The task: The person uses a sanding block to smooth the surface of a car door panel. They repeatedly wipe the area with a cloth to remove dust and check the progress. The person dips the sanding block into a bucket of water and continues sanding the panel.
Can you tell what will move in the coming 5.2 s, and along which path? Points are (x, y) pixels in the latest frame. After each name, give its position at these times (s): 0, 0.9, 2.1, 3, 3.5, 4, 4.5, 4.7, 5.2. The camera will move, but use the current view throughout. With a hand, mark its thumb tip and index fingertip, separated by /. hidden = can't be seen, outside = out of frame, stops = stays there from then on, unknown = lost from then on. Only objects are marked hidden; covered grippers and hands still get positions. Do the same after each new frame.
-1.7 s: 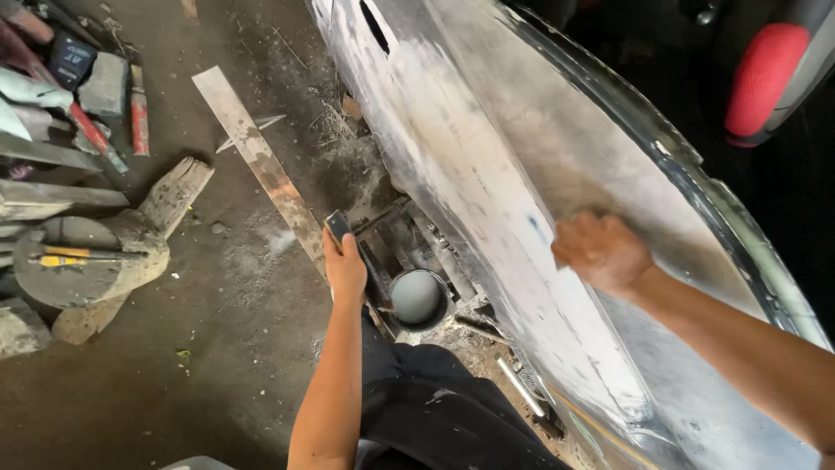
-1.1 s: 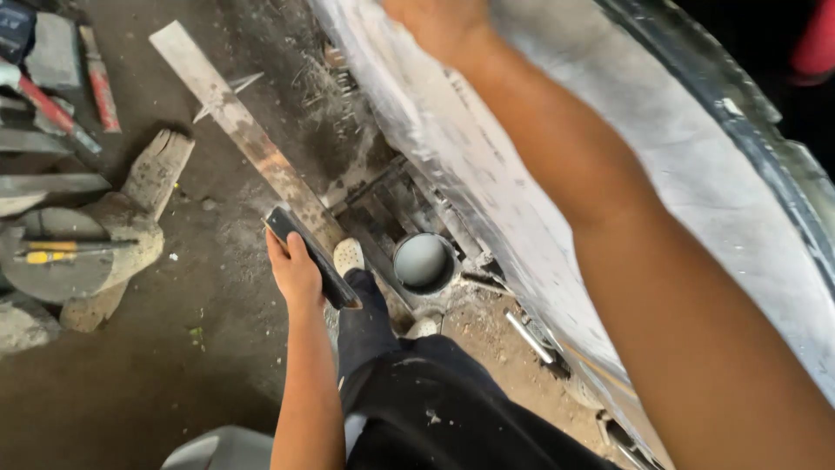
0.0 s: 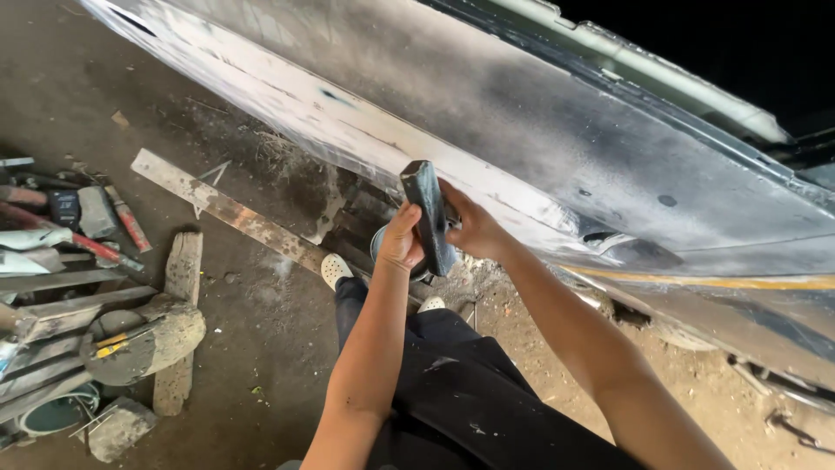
wooden sanding block with dark sandpaper: (428, 218) (389, 174) (465, 152) (505, 180) (515, 182) (507, 170) (530, 200) (489, 168) (522, 186)
crumpled white cloth: (402, 158) (364, 147) (619, 131) (586, 153) (609, 159) (623, 164) (658, 155) (676, 129) (688, 96)
left hand: (412, 206)/(424, 192) (378, 135)/(376, 132) (595, 109)/(589, 100) (589, 126)/(580, 112) (606, 141)/(595, 130) (616, 150)/(605, 136) (646, 131)/(640, 121) (666, 106)/(664, 111) (673, 93)/(663, 83)
right hand: (453, 228)/(439, 178) (374, 173)/(394, 161) (477, 154)/(501, 180) (514, 183)/(538, 204) (529, 188)/(555, 214) (512, 171)/(540, 195) (539, 202)/(558, 228) (504, 172)/(525, 200) (530, 189)/(549, 214)

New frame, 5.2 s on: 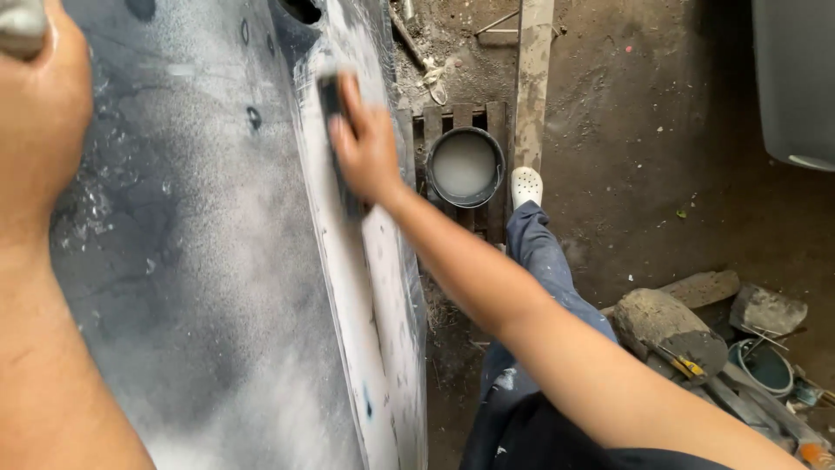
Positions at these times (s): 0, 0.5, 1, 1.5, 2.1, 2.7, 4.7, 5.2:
wooden sanding block with dark sandpaper: (341, 141) (352, 147) (356, 173) (350, 99) (357, 176) (337, 170) (329, 265) (331, 200)
crumpled white cloth: (20, 26) outside outside outside outside outside hidden hidden
left hand: (43, 58)/(52, 82) (24, 2)/(21, 18) (17, 9)/(15, 27) (26, 33)/(25, 31) (17, 11)/outside (19, 1)/outside unknown
right hand: (336, 126)/(349, 77) (347, 147)/(358, 92) (353, 163)/(360, 118) (344, 93)/(356, 38) (363, 175)/(359, 125) (333, 158)/(343, 102) (326, 233)/(337, 188) (331, 173)/(340, 140)

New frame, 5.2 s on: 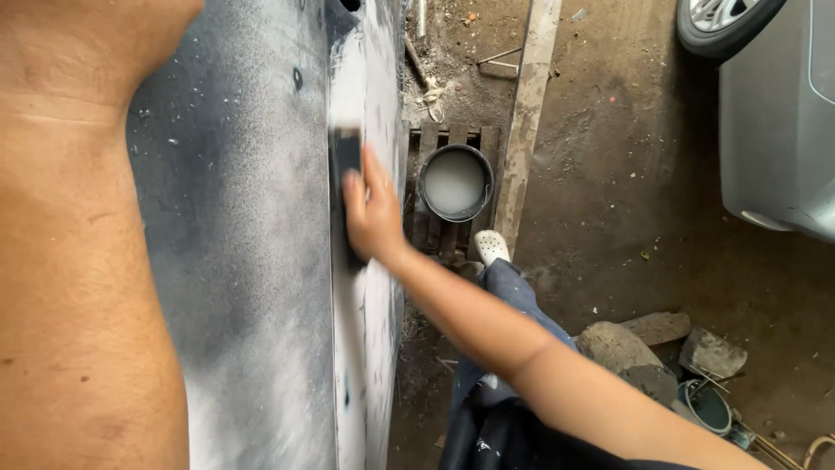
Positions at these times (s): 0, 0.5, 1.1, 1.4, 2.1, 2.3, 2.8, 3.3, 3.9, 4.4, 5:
wooden sanding block with dark sandpaper: (347, 196) (367, 151) (341, 287) (349, 236) (358, 208) (353, 213) (352, 330) (350, 319) (343, 189) (347, 147) (348, 267)
crumpled white cloth: hidden (189, 151) (97, 238) (88, 215) (95, 183) (120, 216) (92, 162) (82, 158) (84, 163) (122, 217) (102, 207)
right hand: (352, 169)/(363, 141) (361, 143)/(371, 112) (351, 255)/(363, 219) (356, 229)/(366, 191) (345, 202)/(360, 180) (349, 201)/(365, 158) (341, 305)/(374, 252) (338, 301)/(366, 245) (332, 205)/(368, 155) (335, 143)/(365, 88) (335, 228)/(367, 171)

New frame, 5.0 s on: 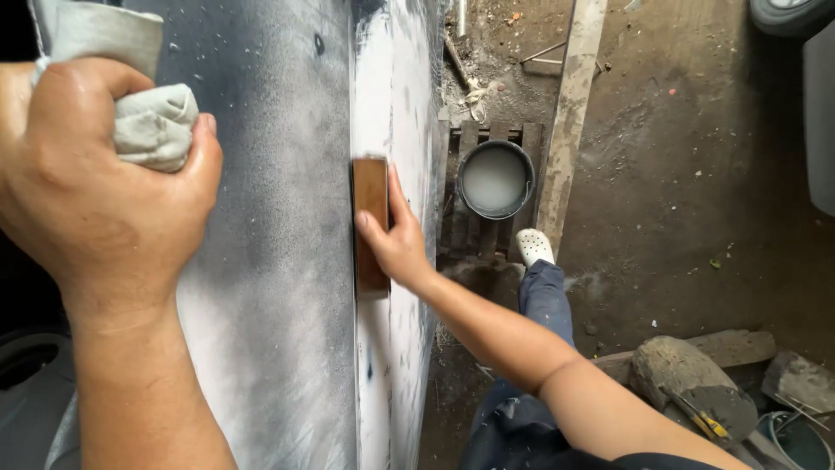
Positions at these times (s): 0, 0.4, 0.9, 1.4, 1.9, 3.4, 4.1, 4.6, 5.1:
wooden sanding block with dark sandpaper: (372, 227) (371, 254) (371, 321) (369, 352) (372, 410) (371, 415) (373, 385) (372, 419) outside
crumpled white cloth: (141, 111) (137, 105) (160, 133) (171, 140) (221, 422) (222, 450) (222, 447) (221, 451) (217, 438)
left hand: (170, 148)/(131, 137) (178, 152)/(139, 132) (181, 146)/(167, 146) (180, 151)/(166, 149) (207, 438)/(202, 468) outside outside (206, 466)/outside (206, 462)/outside
right hand: (359, 187)/(393, 136) (360, 234)/(392, 186) (362, 300)/(392, 251) (362, 319)/(393, 267) (364, 379)/(392, 329) (359, 404)/(389, 354) (365, 383)/(391, 331) (364, 406)/(391, 356) (363, 457)/(390, 405)

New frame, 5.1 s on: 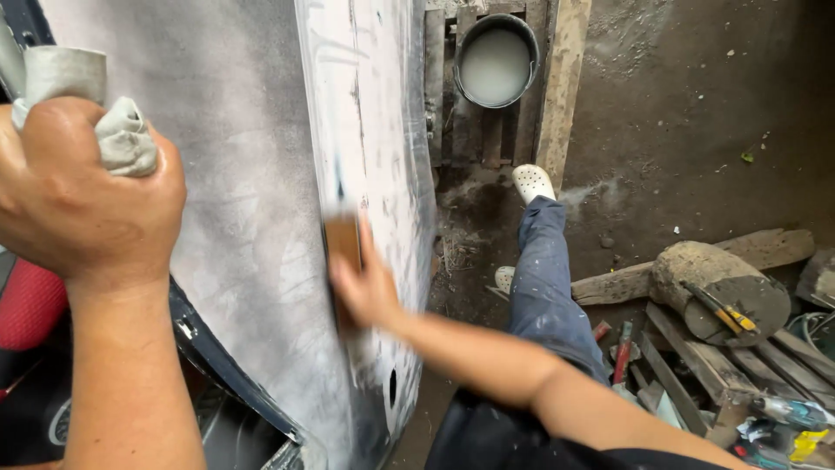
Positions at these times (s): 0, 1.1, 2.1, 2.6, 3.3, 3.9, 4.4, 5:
wooden sanding block with dark sandpaper: (346, 272) (347, 283) (338, 117) (363, 72) (341, 181) (357, 101) (344, 165) (341, 197)
right hand: (333, 254)/(361, 204) (337, 261)/(362, 212) (337, 95)/(342, 61) (349, 78)/(366, 47) (336, 150)/(356, 110) (345, 102)/(358, 77) (337, 156)/(362, 119) (334, 173)/(357, 134)

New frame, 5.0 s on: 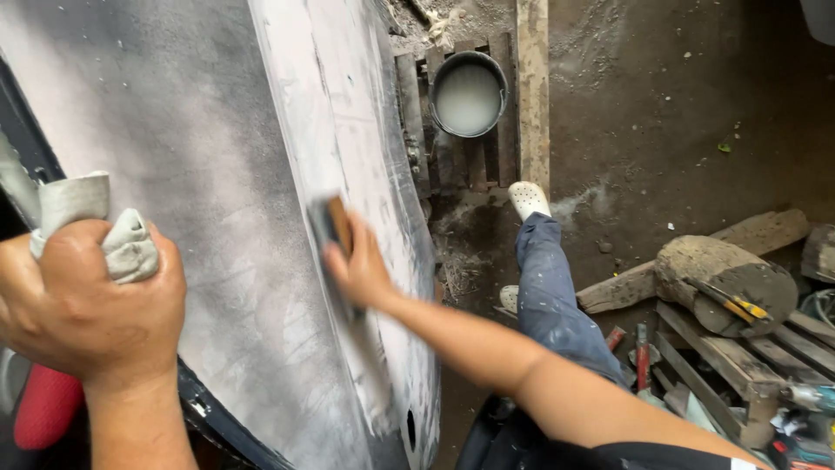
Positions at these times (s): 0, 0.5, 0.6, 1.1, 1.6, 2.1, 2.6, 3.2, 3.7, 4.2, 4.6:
wooden sanding block with dark sandpaper: (337, 256) (323, 124) (329, 98) (304, 116) (293, 116) (290, 76) outside outside (273, 43) (293, 55) (292, 70)
crumpled white cloth: (112, 232) (117, 235) (126, 233) (71, 103) outside outside outside outside outside outside outside
left hand: (115, 253)/(109, 265) (126, 246)/(118, 263) (129, 243)/(120, 257) (74, 132)/(63, 142) outside outside outside outside outside outside outside
right hand: (328, 235)/(346, 196) (314, 114)/(337, 85) (313, 89)/(334, 64) (298, 96)/(320, 63) (285, 85)/(306, 42) (277, 42)/(290, 4) outside outside outside (283, 16)/outside (282, 31)/(302, 8)

